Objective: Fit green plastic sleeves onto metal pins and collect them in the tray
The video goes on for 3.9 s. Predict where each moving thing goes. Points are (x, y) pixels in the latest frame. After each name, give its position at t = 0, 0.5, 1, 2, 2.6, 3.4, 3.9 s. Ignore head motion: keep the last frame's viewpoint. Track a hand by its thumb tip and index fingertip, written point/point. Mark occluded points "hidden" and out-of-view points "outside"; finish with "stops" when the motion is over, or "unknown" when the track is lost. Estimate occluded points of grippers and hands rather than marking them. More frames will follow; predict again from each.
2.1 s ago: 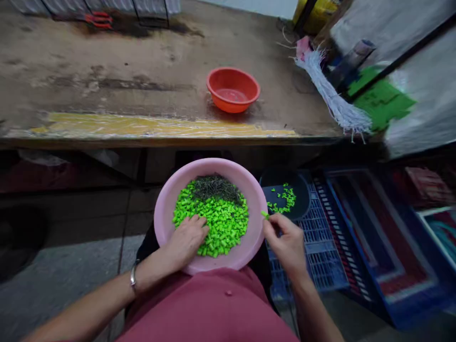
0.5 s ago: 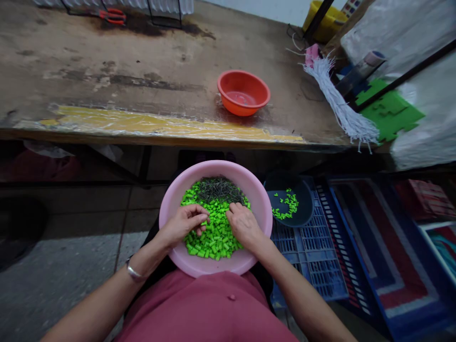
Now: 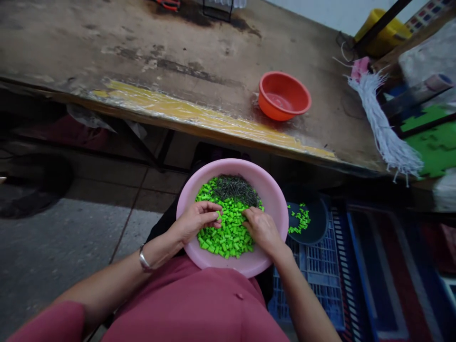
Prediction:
green plastic sleeve: (219, 215) (227, 216) (230, 219) (233, 224) (230, 228) (229, 229) hidden
metal pin: hidden (251, 209) (238, 222) hidden hidden hidden hidden
left hand: (224, 215)/(220, 210) (230, 219)/(228, 213) (229, 217)/(229, 212) (235, 219)/(230, 224) (233, 220)/(225, 225) (230, 220)/(224, 225) (239, 223)/(232, 228)
right hand: (246, 220)/(245, 219) (252, 210)/(248, 213) (241, 226)/(239, 224) (238, 228)/(233, 225) (233, 235)/(229, 234) (234, 233)/(227, 236) (242, 232)/(235, 237)

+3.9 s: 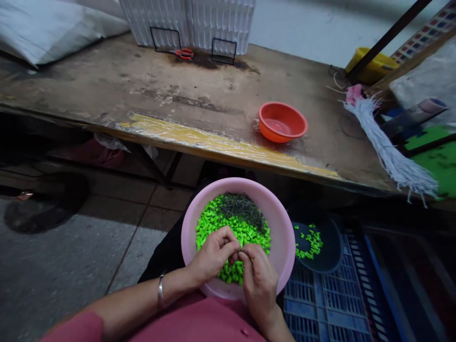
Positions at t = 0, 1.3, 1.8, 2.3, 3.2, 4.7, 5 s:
green plastic sleeve: hidden (233, 249) (233, 255) (237, 251) (244, 274) hidden hidden
left hand: (242, 244)/(235, 250) (235, 246)/(227, 249) (234, 252)/(227, 251) (236, 243)/(230, 248) (241, 272)/(239, 273) (222, 226)/(220, 228) (216, 240)/(215, 243)

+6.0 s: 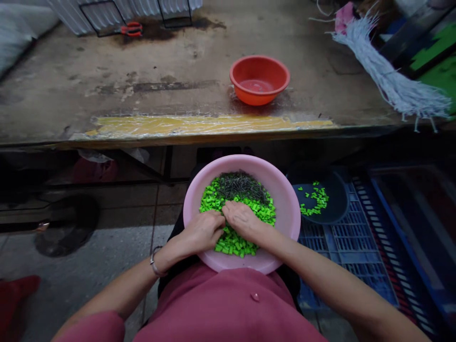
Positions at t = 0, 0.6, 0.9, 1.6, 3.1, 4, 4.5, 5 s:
green plastic sleeve: hidden (229, 216) (226, 213) (230, 219) (235, 220) (239, 225) (240, 235) (241, 229)
left hand: (220, 229)/(220, 233) (232, 217)/(230, 216) (228, 214)/(229, 213) (228, 216)/(230, 219) (237, 218)/(233, 223) (239, 226)/(237, 227) (237, 235)/(237, 241) (243, 229)/(237, 227)
right hand: (228, 213)/(227, 217) (232, 221)/(233, 220) (243, 219)/(238, 221) (240, 222)/(231, 223) (241, 220)/(238, 227) (246, 231)/(239, 244) (239, 242)/(237, 253) (237, 235)/(241, 230)

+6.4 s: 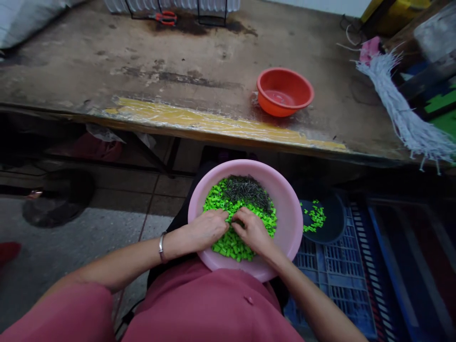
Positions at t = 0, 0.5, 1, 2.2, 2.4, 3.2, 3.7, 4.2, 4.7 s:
green plastic sleeve: hidden (239, 218) (237, 219) (245, 228) (244, 233) (242, 231) (242, 228) (243, 225) (252, 251)
left hand: (223, 228)/(223, 232) (238, 222)/(242, 216) (239, 220)/(237, 218) (246, 230)/(242, 227) (247, 233)/(241, 233) (242, 232)/(233, 236) (242, 230)/(236, 233) (247, 224)/(238, 230) (247, 254)/(253, 255)
right hand: (235, 222)/(232, 224) (250, 226)/(246, 228) (248, 228)/(241, 231) (247, 231)/(247, 240) (246, 238)/(249, 244) (246, 241)/(246, 242) (250, 240)/(250, 243) (245, 234)/(243, 240) (254, 247)/(251, 257)

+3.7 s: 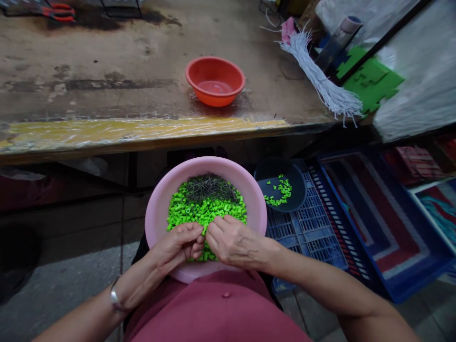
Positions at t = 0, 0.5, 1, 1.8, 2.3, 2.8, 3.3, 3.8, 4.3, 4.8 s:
green plastic sleeve: (204, 231) (205, 227) (217, 251) (209, 235) (209, 234) (210, 231) (254, 208) hidden hidden hidden
left hand: (204, 232)/(200, 238) (206, 226)/(201, 234) (213, 256)/(219, 254) (210, 234)/(208, 237) (209, 231)/(208, 233) (209, 229)/(207, 229) (207, 231)/(205, 231) (188, 224)/(191, 229) (184, 225)/(186, 231) (190, 223)/(192, 231)
right hand: (213, 240)/(216, 242) (209, 235)/(210, 241) (215, 247)/(218, 256) (208, 240)/(213, 236) (209, 237)/(213, 238) (209, 239)/(212, 228) (255, 211)/(259, 206) (217, 222)/(217, 228) (196, 219)/(197, 224) (201, 221)/(201, 226)

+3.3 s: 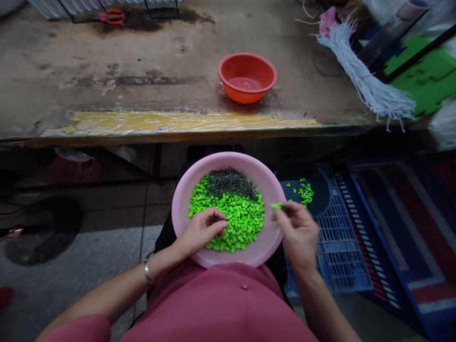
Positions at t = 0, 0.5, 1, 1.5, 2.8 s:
left hand: (228, 222)/(225, 222) (208, 214)/(210, 219) (204, 214)/(205, 221) (209, 214)/(211, 221) (220, 209)/(219, 214)
right hand: (278, 210)/(281, 205) (237, 216)/(235, 222) (215, 211)/(214, 216) (219, 213)/(218, 219) (228, 219)/(222, 215)

